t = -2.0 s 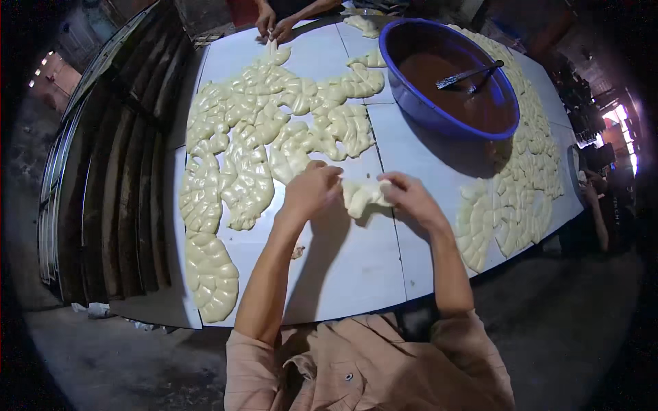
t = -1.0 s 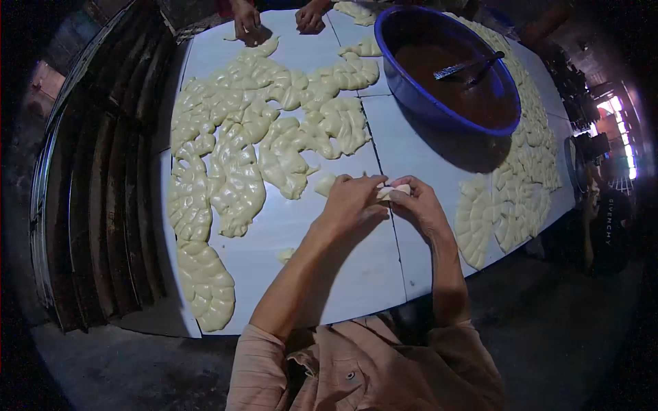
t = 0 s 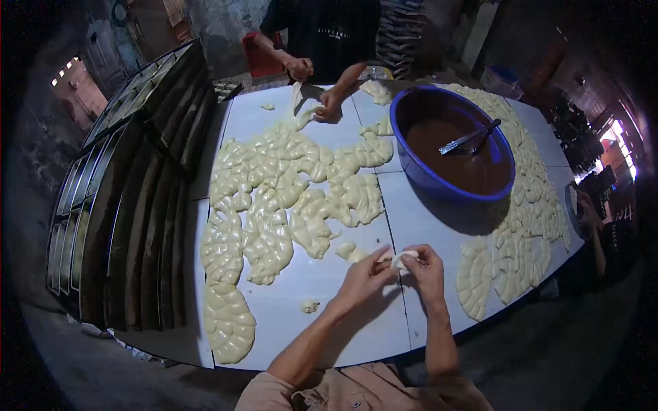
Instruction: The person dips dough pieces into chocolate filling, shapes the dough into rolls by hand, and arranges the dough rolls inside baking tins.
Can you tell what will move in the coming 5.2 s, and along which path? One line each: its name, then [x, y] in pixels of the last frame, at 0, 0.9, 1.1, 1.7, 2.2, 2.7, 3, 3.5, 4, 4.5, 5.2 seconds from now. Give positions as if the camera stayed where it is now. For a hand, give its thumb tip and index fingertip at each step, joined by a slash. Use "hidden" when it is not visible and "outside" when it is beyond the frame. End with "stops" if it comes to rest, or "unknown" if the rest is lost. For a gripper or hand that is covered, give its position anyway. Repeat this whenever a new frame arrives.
pale dough piece: [404, 259] [438, 177] [438, 176] [413, 225] [343, 253] [335, 268] [347, 287] [354, 314] stops
pale dough piece: hidden hidden hidden hidden hidden hidden [372, 262] [372, 262] [378, 264] [388, 261] [434, 254]
left hand: [395, 265]/[385, 245] [390, 258]/[382, 244] [384, 260]/[378, 249] [396, 225]/[409, 225] [342, 254]/[343, 245] [333, 269]/[339, 261] [342, 285]/[352, 279] [343, 298]/[332, 278] [365, 270]/[359, 245] [378, 272]/[378, 238] [379, 267]/[378, 243]
right hand: [404, 257]/[407, 249] [439, 178]/[436, 177] [435, 182]/[436, 181] [425, 202]/[418, 201] [350, 262]/[349, 251] [342, 276]/[344, 261] [351, 276]/[356, 277] [365, 303]/[367, 298] [380, 263]/[381, 259] [382, 265]/[382, 258] [444, 256]/[433, 240]

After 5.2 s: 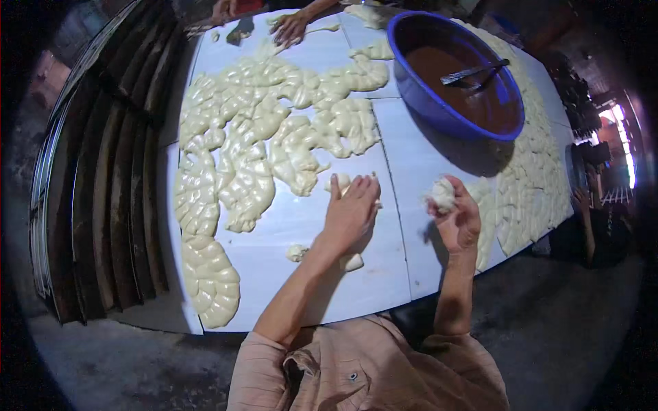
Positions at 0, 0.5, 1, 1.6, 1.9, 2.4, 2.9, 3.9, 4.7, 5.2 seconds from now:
pale dough piece: [442, 194] [401, 201] [432, 182] [443, 111] [462, 106] [373, 177] [337, 217] [345, 250] stops
pale dough piece: hidden hidden [363, 208] [363, 208] [363, 208] [363, 208] [363, 208] [363, 208] [379, 202] [396, 236]
left hand: [375, 206]/[374, 178] [393, 202]/[389, 182] [451, 204]/[409, 144] [389, 188]/[385, 178] [415, 173]/[412, 167] [357, 177]/[358, 172] [336, 188]/[341, 186] [330, 228]/[322, 211] [364, 209]/[370, 175] [365, 208]/[368, 201]
right hand: [453, 197]/[440, 178] [402, 200]/[410, 190] [443, 166]/[439, 157] [437, 114]/[440, 115] [459, 87]/[456, 91] [372, 192]/[377, 161] [346, 223]/[341, 204] [355, 246]/[355, 239] [372, 202]/[375, 196] [391, 230]/[389, 221]

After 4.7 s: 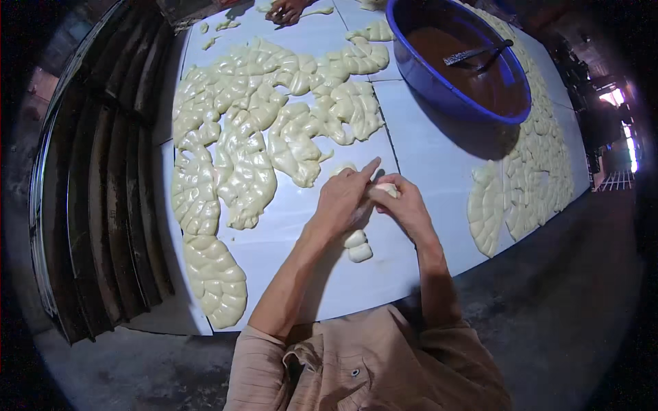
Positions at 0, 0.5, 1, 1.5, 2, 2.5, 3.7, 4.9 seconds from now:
pale dough piece: [386, 190] [406, 226] [409, 221] [440, 198] [491, 110] [461, 97] [388, 212] [381, 238]
left hand: [371, 198]/[375, 161] [371, 196]/[375, 189] [404, 220]/[405, 219] [449, 201]/[427, 157] [465, 168]/[437, 136] [437, 167]/[429, 158] [383, 185]/[382, 182] [368, 227]/[354, 209]
right hand: [378, 190]/[381, 183] [401, 221]/[398, 211] [413, 219]/[424, 197] [440, 204]/[443, 188] [495, 97]/[490, 97] [457, 91]/[456, 94] [389, 204]/[383, 194] [394, 237]/[389, 228]

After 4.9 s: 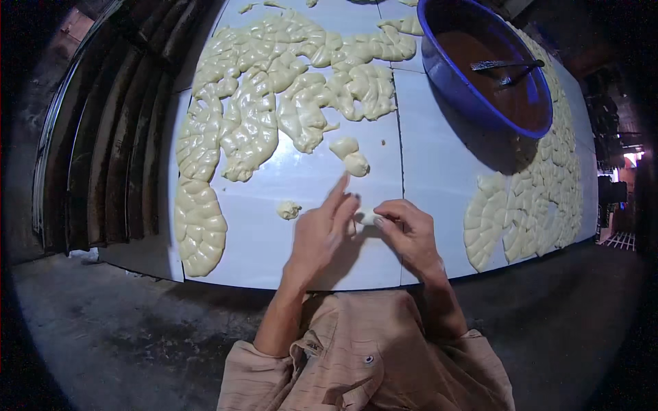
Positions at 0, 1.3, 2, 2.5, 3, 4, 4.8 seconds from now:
pale dough piece: [356, 164] [406, 175] [472, 130] [466, 105] [471, 114] [378, 159] [375, 183]
left hand: [355, 203]/[347, 184] [402, 181]/[396, 163] [467, 174]/[437, 126] [415, 165]/[411, 153] [449, 121]/[457, 123] [372, 134]/[373, 137] [374, 175]/[375, 165]
right hand: [380, 219]/[377, 209] [414, 173]/[410, 159] [491, 113]/[484, 111] [460, 97]/[457, 98] [483, 87]/[475, 89] [381, 175]/[377, 151] [381, 173]/[385, 167]

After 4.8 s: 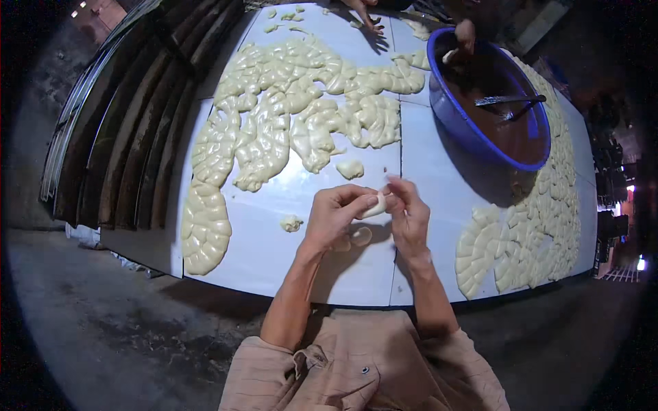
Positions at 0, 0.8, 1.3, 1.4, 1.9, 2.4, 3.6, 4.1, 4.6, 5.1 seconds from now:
pale dough piece: [374, 206] [354, 233] [360, 226] stops
pale dough piece: [351, 170] [351, 170] [349, 166] [352, 165] [392, 190] [488, 123] [390, 173] [375, 183] [382, 206] [378, 236]
left hand: [374, 199]/[376, 190] [350, 247]/[350, 219] [341, 216]/[323, 185] [345, 202]/[329, 179] [384, 178]/[372, 149] [427, 201]/[422, 177] [386, 174]/[386, 166] [374, 181]/[378, 180] [381, 203]/[385, 199] [357, 224]/[354, 215]
right hand: [381, 197]/[385, 192] [357, 247]/[355, 220] [350, 177]/[348, 154] [353, 174]/[353, 153] [385, 196]/[389, 188] [489, 114]/[486, 115] [392, 190]/[399, 169] [377, 206]/[378, 186] [383, 203]/[393, 190] [384, 234]/[383, 227]

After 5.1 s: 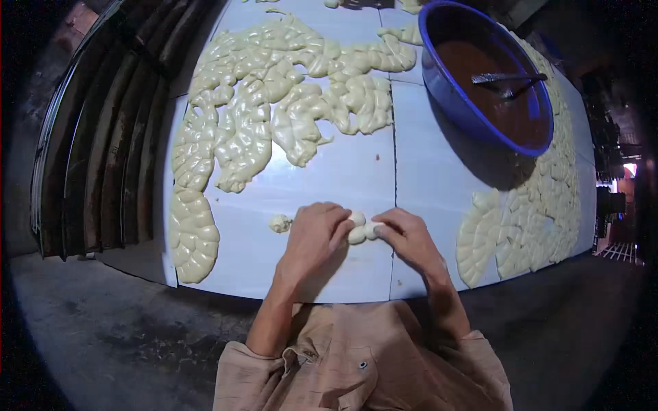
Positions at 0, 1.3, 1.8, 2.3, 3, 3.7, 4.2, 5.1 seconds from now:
pale dough piece: [300, 155] [302, 149] [315, 138] [316, 136] [334, 148] [345, 141] [351, 153] [422, 169]
left hand: [351, 220]/[347, 209] [296, 154]/[298, 141] [307, 148]/[307, 143] [315, 145]/[310, 140] [308, 151]/[309, 144] [339, 151]/[341, 132] [341, 159]/[344, 149] [406, 182]/[391, 146]
right hand: [380, 228]/[378, 219] [318, 151]/[317, 147] [332, 147]/[333, 138] [319, 142]/[328, 137] [356, 148]/[356, 143] [342, 144]/[345, 135] [346, 157]/[349, 155] [414, 167]/[419, 155]

